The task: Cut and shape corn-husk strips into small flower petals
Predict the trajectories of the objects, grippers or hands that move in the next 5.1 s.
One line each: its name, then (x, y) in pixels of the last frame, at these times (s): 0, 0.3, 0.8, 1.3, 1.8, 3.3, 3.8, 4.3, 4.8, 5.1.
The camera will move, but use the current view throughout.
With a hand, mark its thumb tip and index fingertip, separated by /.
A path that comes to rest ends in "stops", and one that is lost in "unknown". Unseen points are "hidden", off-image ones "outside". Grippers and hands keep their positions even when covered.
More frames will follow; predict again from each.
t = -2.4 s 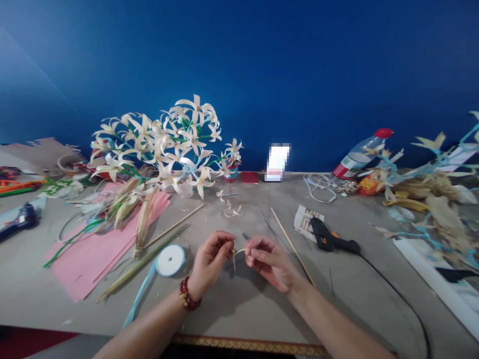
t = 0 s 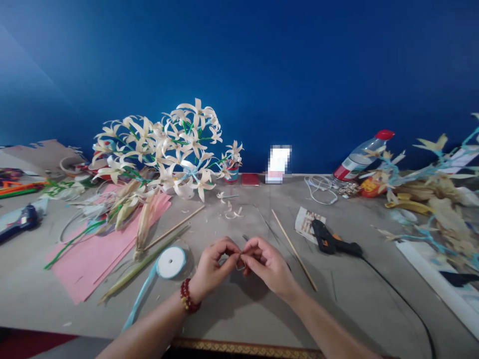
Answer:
thin corn-husk strip: (240, 261) (240, 263) (239, 264) (239, 267) (241, 260) (239, 251) (239, 246) (238, 252) stops
left hand: (238, 253)/(239, 258) (239, 255)/(240, 258) (242, 254)/(239, 258) (239, 257)/(244, 256) (242, 269)/(248, 255) (230, 251)/(239, 251) (228, 248)/(234, 250) (237, 253)/(238, 251) stops
right hand: (241, 254)/(246, 254) (242, 257)/(238, 251) (243, 254)/(243, 258) (244, 254)/(244, 258) (245, 254)/(244, 256) (255, 242)/(254, 245) (255, 241)/(254, 244) (243, 256)/(242, 256) stops

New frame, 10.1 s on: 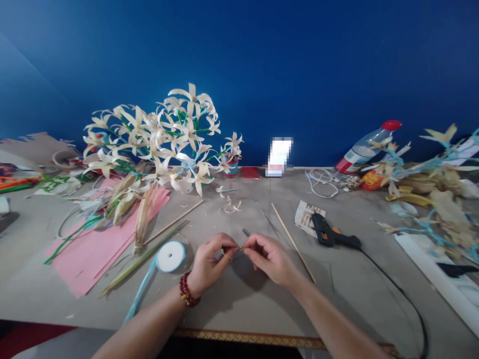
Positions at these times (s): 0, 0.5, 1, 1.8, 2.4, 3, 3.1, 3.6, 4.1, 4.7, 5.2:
right hand: (245, 250)/(246, 254) (247, 247)/(246, 254) (245, 249)/(247, 254) (243, 249)/(246, 255) (245, 246)/(245, 253) (247, 245)/(248, 250) (248, 245)/(248, 250) (250, 245)/(251, 251) (242, 254)/(237, 246) (245, 250)/(242, 249) (248, 248)/(246, 252)

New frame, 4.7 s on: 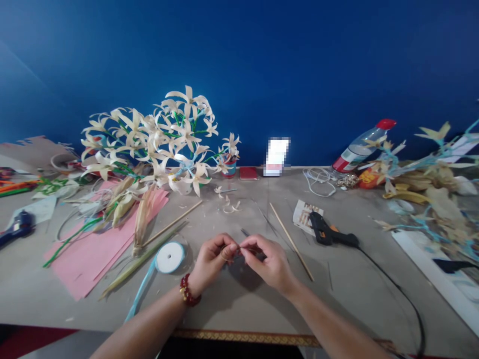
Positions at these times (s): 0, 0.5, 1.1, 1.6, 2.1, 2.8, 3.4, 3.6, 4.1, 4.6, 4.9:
left hand: (237, 245)/(235, 253) (233, 244)/(232, 252) (234, 253)/(237, 254) (234, 252)/(236, 255) (237, 257)/(242, 249) (234, 252)/(236, 252) (233, 251)/(234, 253) (233, 251)/(233, 253) (235, 249)/(239, 248) (234, 247)/(233, 251) (229, 239)/(230, 249)
right hand: (244, 250)/(241, 248) (246, 247)/(244, 251) (244, 254)/(241, 254) (245, 252)/(244, 259) (244, 252)/(242, 258) (246, 252)/(243, 258) (249, 253)/(243, 260) (249, 255)/(244, 262) (248, 250)/(249, 259) (246, 249)/(248, 260) (245, 250)/(241, 248)

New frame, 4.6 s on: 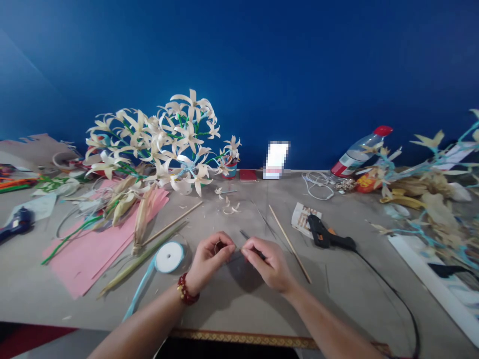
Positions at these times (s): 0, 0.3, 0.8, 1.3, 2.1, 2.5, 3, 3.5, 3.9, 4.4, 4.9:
thin corn-husk strip: (237, 249) (234, 247) (230, 244) (236, 247) (238, 261) (241, 261) (238, 260) (243, 254) (231, 246) (216, 253) (210, 248)
left hand: (234, 247)/(232, 252) (229, 240)/(229, 250) (221, 235)/(224, 232) (232, 249)/(235, 249) (231, 255)/(239, 255) (235, 257)/(239, 257) (235, 255)/(235, 261) (243, 253)/(242, 257) (227, 244)/(226, 248) (222, 243)/(223, 245) (211, 236)/(211, 239)
right hand: (245, 250)/(247, 262) (244, 251)/(240, 249) (241, 249)/(242, 255) (241, 248)/(243, 253) (239, 252)/(243, 257) (238, 255)/(244, 260) (238, 260)/(244, 266) (247, 252)/(245, 253) (238, 251)/(236, 244) (226, 260)/(223, 268) unknown

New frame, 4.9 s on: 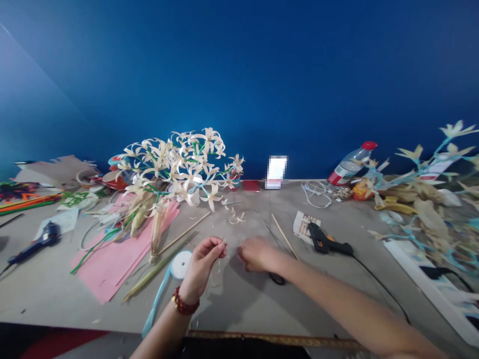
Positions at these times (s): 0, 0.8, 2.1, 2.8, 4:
thin corn-husk strip: (222, 255) (232, 261) (242, 261) stops
left hand: (223, 245)/(222, 248) (233, 246)/(231, 250) (242, 256)/(243, 261) (239, 251)/(240, 255) (239, 254)/(239, 253)

